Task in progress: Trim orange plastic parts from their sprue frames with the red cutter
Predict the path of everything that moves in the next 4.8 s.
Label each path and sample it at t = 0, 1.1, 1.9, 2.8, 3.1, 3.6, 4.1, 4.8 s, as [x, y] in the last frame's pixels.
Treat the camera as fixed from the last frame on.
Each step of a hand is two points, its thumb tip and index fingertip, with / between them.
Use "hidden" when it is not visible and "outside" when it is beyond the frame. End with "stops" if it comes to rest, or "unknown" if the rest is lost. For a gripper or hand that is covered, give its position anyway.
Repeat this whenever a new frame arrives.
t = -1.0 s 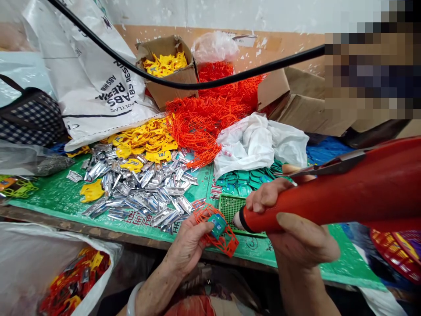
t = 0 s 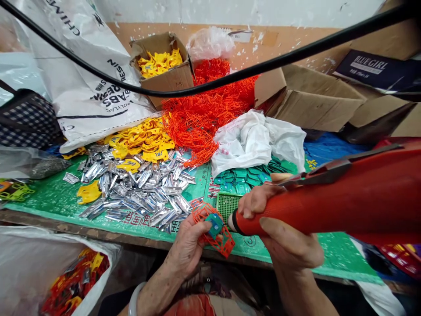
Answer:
red electric screwdriver: [339, 200] [293, 160] [298, 157] [323, 195] [323, 196] [330, 191] [328, 189] [329, 187]
left hand: [216, 221]/[214, 211] [213, 220]/[214, 217] [213, 217]/[216, 211] [212, 216]/[215, 210] [212, 215]/[215, 208] [212, 218]/[215, 206] [215, 220]/[215, 206] [222, 230]/[220, 212]
right hand: [261, 215]/[272, 188] [245, 172]/[253, 174] [247, 172]/[258, 169] [271, 221]/[278, 181] [274, 225]/[282, 182] [278, 223]/[276, 178] [276, 219]/[273, 193] [276, 219]/[277, 172]

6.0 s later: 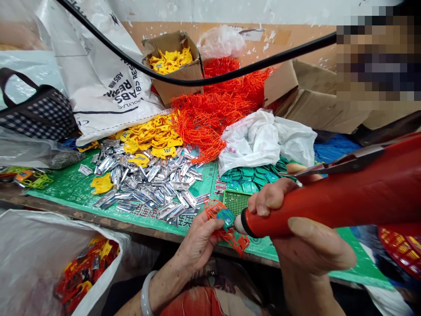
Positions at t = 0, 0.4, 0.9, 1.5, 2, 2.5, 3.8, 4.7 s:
red electric screwdriver: hidden hidden hidden hidden [352, 180] [349, 111] stops
orange plastic frame with teal piece: [225, 226] [226, 225] [224, 226] [218, 232] [191, 297] [201, 287] [205, 236] [214, 227]
left hand: [229, 221]/[231, 211] [229, 220]/[229, 212] [230, 220]/[231, 211] [213, 229]/[219, 211] [195, 284]/[200, 245] [199, 270]/[202, 257] [196, 211]/[201, 208] [218, 243]/[222, 235]
right hand: [295, 219]/[295, 173] [287, 219]/[293, 176] [271, 233]/[279, 192] [282, 202]/[299, 182] [293, 169]/[299, 156] [278, 195]/[281, 186] [215, 243]/[215, 232] [225, 243]/[225, 241]

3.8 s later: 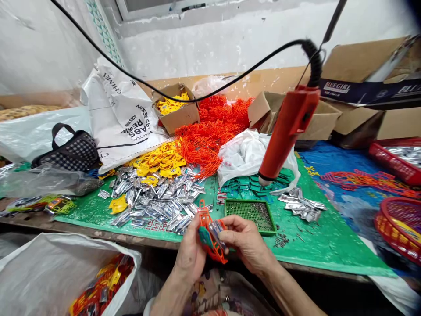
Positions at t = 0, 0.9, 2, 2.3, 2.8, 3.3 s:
orange plastic frame with teal piece: [210, 234] [216, 225] [218, 228] [217, 229] [215, 231] [214, 233]
left hand: [201, 214]/[205, 213] [220, 237]/[223, 231] [211, 246]/[222, 244] [213, 247]/[223, 247] [210, 251]/[220, 251] [209, 252]/[218, 252]
right hand: [217, 235]/[217, 229] [226, 237]/[226, 236] [228, 244]/[229, 245] [230, 246]/[228, 247] [228, 250]/[225, 250] [226, 253]/[222, 252]

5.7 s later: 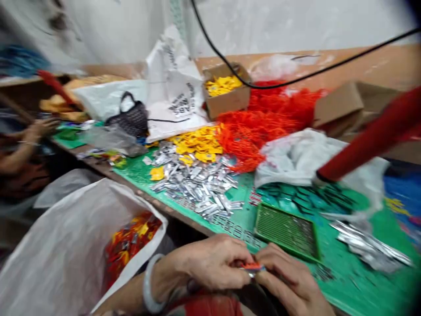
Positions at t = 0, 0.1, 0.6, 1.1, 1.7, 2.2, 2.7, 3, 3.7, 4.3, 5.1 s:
red electric screwdriver: [375, 136] [375, 136] [375, 136] [375, 136] [381, 142] [327, 174] [323, 175] [326, 176] [323, 178] [341, 177] [342, 177]
orange plastic frame with teal piece: [250, 267] [253, 270] [248, 278] [248, 264] [247, 256] [248, 255] [248, 255] [248, 255] [250, 254] [251, 254] [254, 252]
silver plastic part: [252, 273] [257, 273] [256, 268] [251, 249] [249, 239] [250, 239] [250, 239] [250, 239] [251, 240] stops
left hand: [250, 282]/[251, 288] [249, 284]/[250, 292] [257, 287]/[260, 291] [252, 263]/[259, 269] [255, 252]/[260, 256] [253, 252]/[260, 260] [253, 251]/[260, 257] [252, 253]/[260, 257] [256, 252]/[262, 258] [257, 252]/[262, 258] [260, 253]/[267, 257]

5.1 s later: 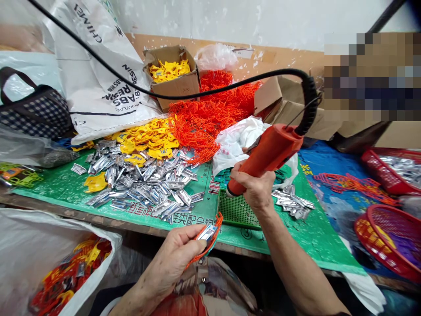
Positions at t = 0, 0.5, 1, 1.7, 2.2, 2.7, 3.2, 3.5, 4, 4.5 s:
red electric screwdriver: [265, 158] [273, 155] [264, 155] [258, 155] [319, 145] [293, 175] [292, 173] [297, 174] [302, 178] [293, 151]
orange plastic frame with teal piece: [207, 243] [208, 241] [208, 242] [208, 243] [206, 238] [204, 234] [204, 235] [204, 236] [202, 240] [205, 229]
silver plastic part: [207, 233] [207, 230] [208, 230] [208, 230] [207, 228] [205, 225] [204, 226] [204, 226] [206, 227] [205, 216]
right hand: [232, 172]/[237, 171] [238, 169]/[241, 168] [231, 168]/[235, 168] [227, 168]/[232, 169] [255, 167]/[265, 157] [253, 202]/[265, 170] [239, 203]/[255, 170] [231, 205]/[248, 164] [231, 210]/[247, 169] [252, 165]/[260, 164]

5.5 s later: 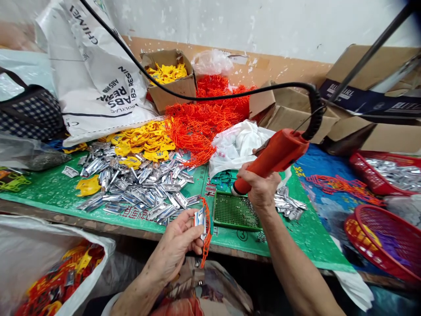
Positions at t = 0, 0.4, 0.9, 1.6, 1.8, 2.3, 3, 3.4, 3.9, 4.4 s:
red electric screwdriver: [272, 159] [271, 159] [273, 159] [272, 159] [273, 159] [275, 159] [290, 163] [291, 163] [294, 166] [295, 167]
orange plastic frame with teal piece: [206, 231] [205, 229] [205, 227] [206, 227] [206, 227] [207, 227] [204, 218] stops
silver plastic part: [200, 221] [199, 219] [198, 219] [200, 219] [200, 220] [200, 219] [202, 208] [201, 211] [201, 212] [203, 222]
left hand: [209, 225]/[205, 218] [208, 224]/[202, 217] [205, 220]/[196, 218] [206, 220]/[199, 220] [206, 220]/[201, 218] [207, 219]/[201, 206] [212, 220]/[218, 221] [210, 222]/[215, 227] [210, 222]/[215, 231] [201, 220]/[211, 216]
right hand: [239, 170]/[245, 170] [240, 171]/[244, 170] [240, 171]/[244, 171] [239, 171]/[244, 171] [240, 171]/[244, 170] [241, 170]/[246, 170] [242, 188]/[252, 163] [241, 189]/[250, 161] [233, 196]/[246, 165] [239, 197]/[252, 170]

